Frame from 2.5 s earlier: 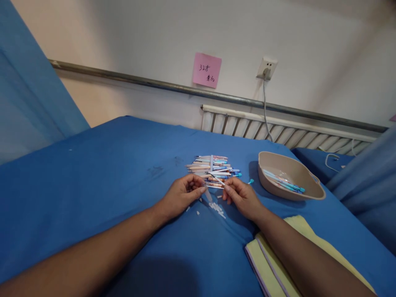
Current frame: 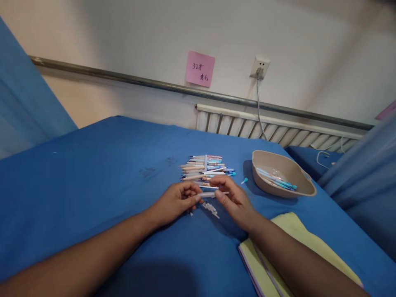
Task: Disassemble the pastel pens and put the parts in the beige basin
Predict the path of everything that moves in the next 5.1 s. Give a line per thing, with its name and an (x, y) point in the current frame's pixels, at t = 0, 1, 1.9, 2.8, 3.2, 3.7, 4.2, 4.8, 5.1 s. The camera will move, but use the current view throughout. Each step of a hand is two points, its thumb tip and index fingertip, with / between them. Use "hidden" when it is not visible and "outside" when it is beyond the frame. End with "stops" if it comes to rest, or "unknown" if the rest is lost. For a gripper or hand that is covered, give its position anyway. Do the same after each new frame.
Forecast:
translucent pale pen barrel: (207, 195) (196, 171) (196, 172) (205, 186) (206, 189) (206, 193) stops
left hand: (204, 199)/(203, 198) (197, 183)/(196, 180) (197, 183)/(195, 180) (201, 196)/(203, 193) (200, 193)/(205, 192) (202, 197)/(202, 197) (201, 189)/(204, 187) (202, 194)/(203, 191) (202, 196)/(203, 192)
right hand: (217, 193)/(212, 184) (232, 177)/(230, 178) (238, 191)/(237, 189) (233, 176)/(233, 180) (226, 185)/(225, 188) (219, 193)/(217, 193) (218, 195)/(215, 195) stops

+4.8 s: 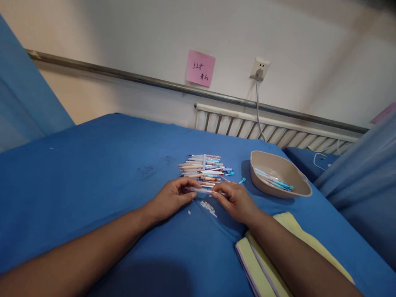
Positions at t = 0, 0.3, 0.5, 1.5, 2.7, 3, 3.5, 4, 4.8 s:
translucent pale pen barrel: (203, 191) (202, 191) (202, 191) (268, 164) hidden hidden hidden hidden hidden
thin white pen refill: (204, 186) (204, 186) (204, 186) (204, 186) (204, 186) (204, 186) (204, 186) (199, 190) (216, 178)
left hand: (200, 193)/(200, 190) (199, 195)/(201, 191) (199, 194)/(202, 185) (199, 192)/(200, 189) (182, 170)/(182, 167) (176, 165)/(176, 163) (177, 176)/(178, 175) (175, 178)/(176, 180) (180, 194)/(178, 196)
right hand: (214, 195)/(212, 195) (214, 196)/(212, 195) (214, 195)/(212, 195) (274, 167)/(275, 169) (229, 180)/(226, 179) (214, 188)/(209, 187) (210, 192)/(208, 191) (212, 190)/(211, 191) (220, 184)/(218, 184)

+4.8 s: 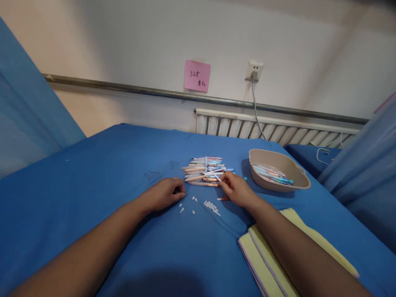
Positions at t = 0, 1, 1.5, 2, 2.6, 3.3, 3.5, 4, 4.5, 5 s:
thin white pen refill: (218, 178) (226, 171) (221, 171) (219, 175) (219, 175) (215, 181) (215, 179) (216, 179) (216, 179) (211, 184)
left hand: (185, 195)/(183, 197) (186, 178)/(188, 176) (196, 187)/(198, 188) (198, 189)/(199, 189) (190, 179)/(191, 177) (192, 182)/(194, 179) (190, 182)/(193, 178) (190, 182)/(190, 173) (190, 182)/(188, 171) (195, 187)/(194, 177)
right hand: (222, 183)/(220, 184) (229, 170)/(230, 173) (225, 172)/(226, 176) (222, 175)/(223, 178) (224, 175)/(225, 178) (220, 181)/(221, 184) (222, 180)/(222, 183) (222, 180)/(223, 183) (222, 180)/(223, 183) (216, 184)/(217, 188)

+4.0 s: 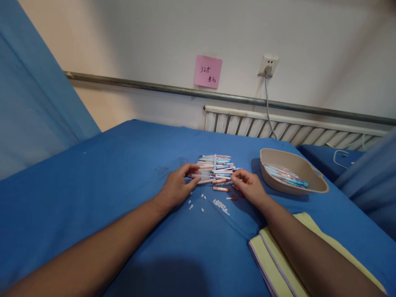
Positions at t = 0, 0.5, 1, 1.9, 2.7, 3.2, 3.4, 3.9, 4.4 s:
translucent pinkish pen barrel: (202, 176) (200, 174) (204, 181) (209, 186) (212, 180) (205, 171) (203, 172) (206, 169) (206, 168)
left hand: (199, 178)/(199, 169) (199, 178)/(198, 167) (205, 184)/(203, 173) (208, 188)/(208, 177) (210, 187)/(211, 189) (206, 177)/(206, 179) stops
right hand: (232, 178)/(233, 181) (232, 178)/(233, 181) (226, 182)/(227, 185) (221, 185)/(218, 185) (242, 168)/(235, 173) (230, 185)/(228, 184) (227, 188)/(224, 188) (221, 191)/(220, 188) (236, 174)/(232, 174)

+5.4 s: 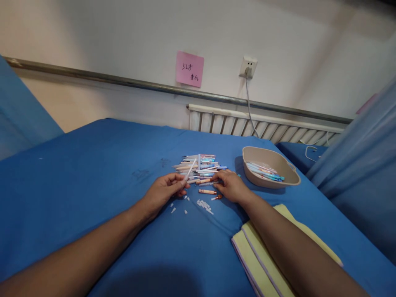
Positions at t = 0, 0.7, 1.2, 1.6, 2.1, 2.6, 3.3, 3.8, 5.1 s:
translucent pinkish pen barrel: (189, 173) (188, 172) (190, 181) (191, 182) (196, 186) (196, 189) (192, 191) (188, 190) (191, 188)
peach patterned pen section: (204, 181) (206, 180) (202, 189) stops
left hand: (189, 181)/(187, 182) (189, 182)/(187, 181) (189, 186)/(190, 185) (188, 186)/(190, 185) (191, 189)/(193, 189) (193, 193)/(193, 194) (190, 195)/(193, 187) (191, 193)/(192, 183) (189, 189)/(189, 189)
right hand: (215, 185)/(212, 181) (215, 181)/(213, 180) (222, 169)/(218, 172) (222, 171)/(218, 173) (211, 180)/(209, 184) (207, 190)/(204, 190) (204, 191)/(202, 199) (203, 194)/(202, 195) (201, 194)/(200, 192)

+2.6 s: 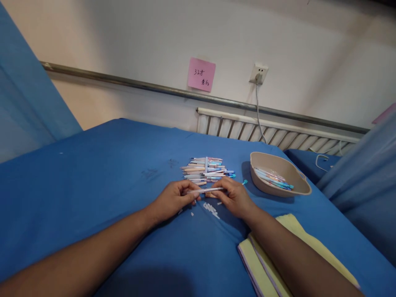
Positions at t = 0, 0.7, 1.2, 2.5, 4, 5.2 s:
translucent pinkish pen barrel: (204, 191) (200, 192) (196, 191) (199, 189) hidden hidden
left hand: (201, 194)/(201, 195) (198, 195)/(201, 189) (199, 194)/(200, 184) (197, 190)/(197, 190) (182, 174)/(183, 173) (175, 165)/(175, 163)
right hand: (214, 192)/(212, 192) (211, 193)/(209, 200) (210, 195)/(209, 197) (208, 196)/(207, 194) unknown

